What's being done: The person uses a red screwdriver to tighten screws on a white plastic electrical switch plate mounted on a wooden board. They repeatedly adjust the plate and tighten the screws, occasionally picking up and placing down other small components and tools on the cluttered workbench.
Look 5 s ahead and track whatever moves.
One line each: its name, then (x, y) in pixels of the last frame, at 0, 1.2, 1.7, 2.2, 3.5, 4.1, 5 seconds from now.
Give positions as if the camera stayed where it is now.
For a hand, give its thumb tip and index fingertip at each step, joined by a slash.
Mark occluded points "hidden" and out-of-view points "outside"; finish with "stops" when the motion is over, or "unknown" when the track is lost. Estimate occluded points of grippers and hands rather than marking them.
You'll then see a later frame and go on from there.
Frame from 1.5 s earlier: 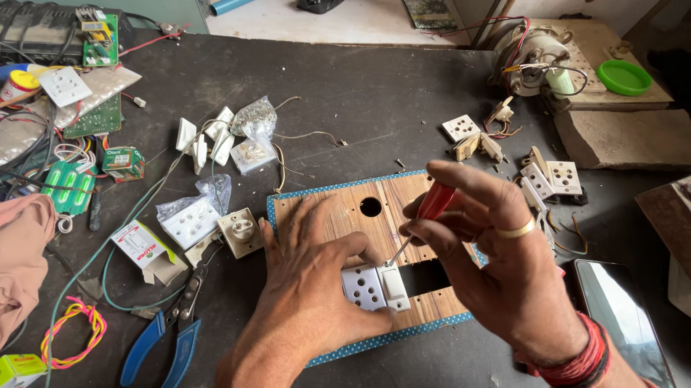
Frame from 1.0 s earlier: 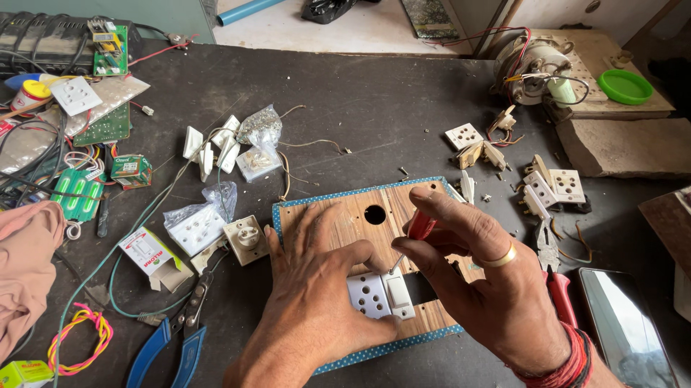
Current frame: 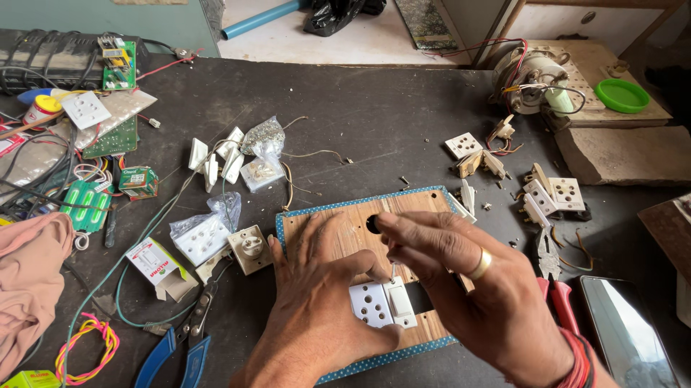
red screwdriver: (394, 250) (399, 255) (405, 249) (405, 254) (481, 254) (544, 230) (478, 257)
wooden switchboard with blue edging: (377, 280) (376, 284) (378, 283) (377, 282) (384, 277) (433, 250) (362, 275)
white square bulb holder with brass socket: (250, 249) (250, 249) (250, 249) (250, 249) (237, 249) (133, 204) (134, 192)
left hand: (394, 346)/(383, 280) (391, 343)/(382, 276) (392, 344)/(382, 275) (389, 343)/(372, 282) (242, 275)/(220, 225) (183, 229)/(145, 202) (285, 243)/(246, 242)
right hand: (409, 263)/(394, 228) (410, 268)/(394, 217) (406, 261)/(398, 207) (390, 273)/(386, 208) (433, 292)/(475, 244) (502, 251)/(514, 224) (447, 283)/(456, 244)

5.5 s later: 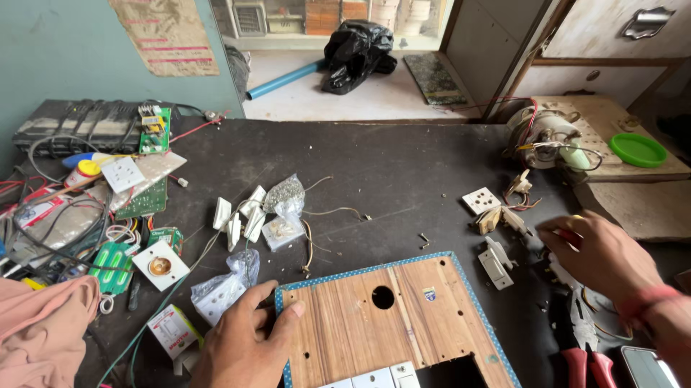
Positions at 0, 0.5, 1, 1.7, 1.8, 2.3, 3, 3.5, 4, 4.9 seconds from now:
red screwdriver: (566, 235) (577, 242) (592, 305) (589, 270) (565, 274) (573, 304) (556, 240) (541, 227) outside hidden
wooden switchboard with blue edging: (389, 339) (394, 345) (396, 347) (395, 349) (394, 349) (400, 348) (399, 345) (396, 348) (395, 340) (398, 345)
left hand: (302, 306)/(269, 289) (304, 313)/(272, 295) (306, 323)/(271, 300) (305, 327)/(266, 305) (305, 328)/(269, 306) (318, 293)/(301, 280) (317, 299)/(306, 292) (323, 298)/(306, 287) outside/(395, 346) (407, 383)/(385, 359)
right hand: (546, 240)/(545, 231) (549, 253)/(558, 251) (559, 308)/(557, 296) (555, 279)/(554, 265) (532, 277)/(531, 264) (536, 303)/(528, 300) (534, 243)/(536, 233) (532, 236)/(534, 226) (499, 345)/(486, 347) (469, 348)/(464, 349)

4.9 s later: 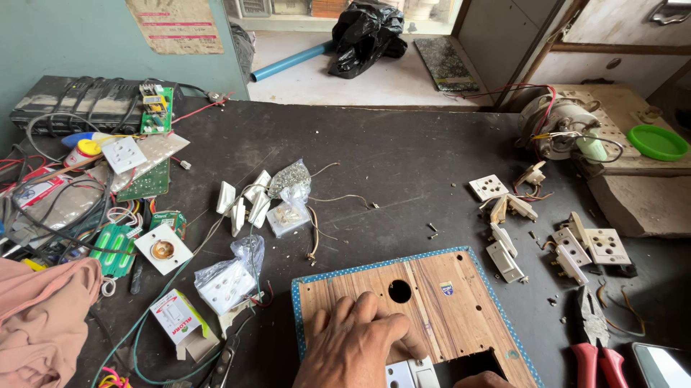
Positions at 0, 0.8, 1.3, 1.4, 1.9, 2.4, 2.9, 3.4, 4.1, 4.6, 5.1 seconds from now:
wooden switchboard with blue edging: (408, 334) (407, 335) (408, 335) (409, 337) (407, 344) (407, 343) (407, 342) (407, 348) (411, 368) stops
left hand: (417, 373)/(394, 347) (417, 378)/(390, 344) (421, 381)/(392, 344) (421, 381)/(395, 339) outside/(404, 361) outside/(402, 364) outside/(402, 359) outside/(408, 358) outside/(413, 368) outside/(410, 365) outside/(412, 363)
right hand: (477, 338)/(471, 338) (475, 336)/(472, 336) (480, 347)/(478, 344) (486, 352)/(482, 344) (536, 376)/(495, 378) (519, 372)/(492, 366) (511, 368)/(486, 359) (480, 363)/(459, 344) outside/(439, 383) outside/(458, 374) outside/(453, 378)

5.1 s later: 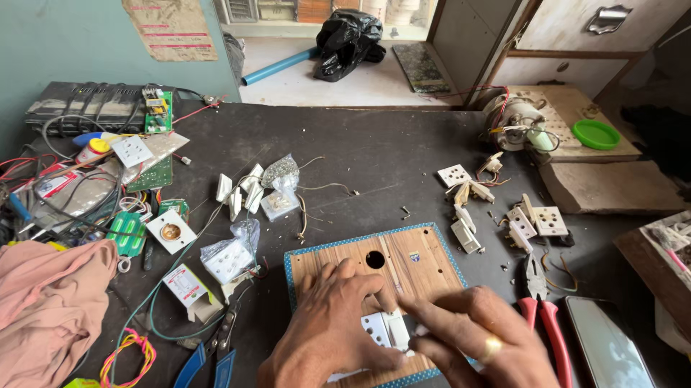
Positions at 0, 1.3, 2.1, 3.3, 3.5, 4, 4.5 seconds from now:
red screwdriver: hidden (415, 276) (400, 294) (394, 295) (393, 294) (392, 298) (394, 292)
left hand: (399, 370)/(382, 308) (389, 367)/(378, 318) stops
right hand: (415, 338)/(405, 298) (396, 290)/(411, 232) (396, 297)/(383, 249) (407, 301)/(387, 246) (404, 304)/(382, 259) (400, 317)/(377, 267) (412, 300)/(386, 257)

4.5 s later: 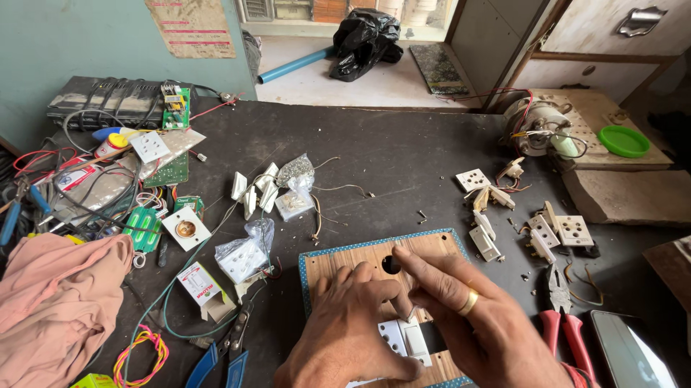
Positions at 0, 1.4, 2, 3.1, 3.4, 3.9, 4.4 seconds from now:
red screwdriver: (416, 302) (424, 297) (424, 292) (449, 329) (437, 343) (442, 344) (444, 345)
right hand: (434, 311)/(408, 265) (426, 299)/(418, 247) (429, 300)/(417, 251) (445, 334)/(437, 293) (435, 360)/(419, 311) (449, 360)/(431, 315) (451, 354)/(440, 304)

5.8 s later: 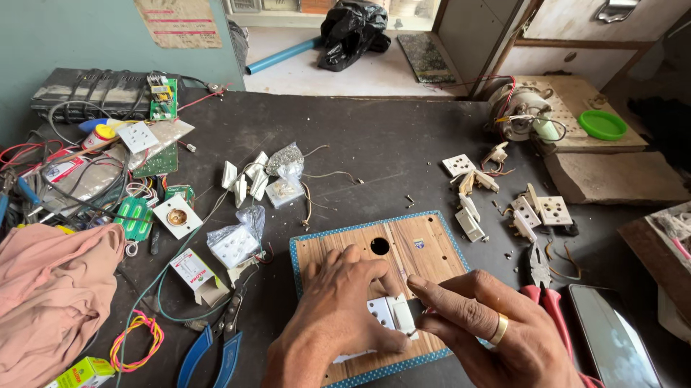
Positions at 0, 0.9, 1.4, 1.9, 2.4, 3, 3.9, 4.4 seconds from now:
red screwdriver: (428, 315) (422, 311) (426, 268) (418, 269) (401, 273) (402, 276) (439, 297) (442, 293)
left hand: (402, 360)/(395, 301) (402, 361)/(392, 301) (392, 351)/(384, 298) (389, 353)/(386, 299) (390, 352)/(389, 297) (392, 352)/(388, 295) (396, 356)/(388, 297) (394, 357)/(388, 299)
right hand: (422, 329)/(414, 276) (429, 329)/(410, 280) (439, 256)/(438, 218) (428, 261)/(420, 223) (421, 281)/(393, 250) (415, 288)/(395, 239) (426, 306)/(431, 254) (428, 299)/(437, 251)

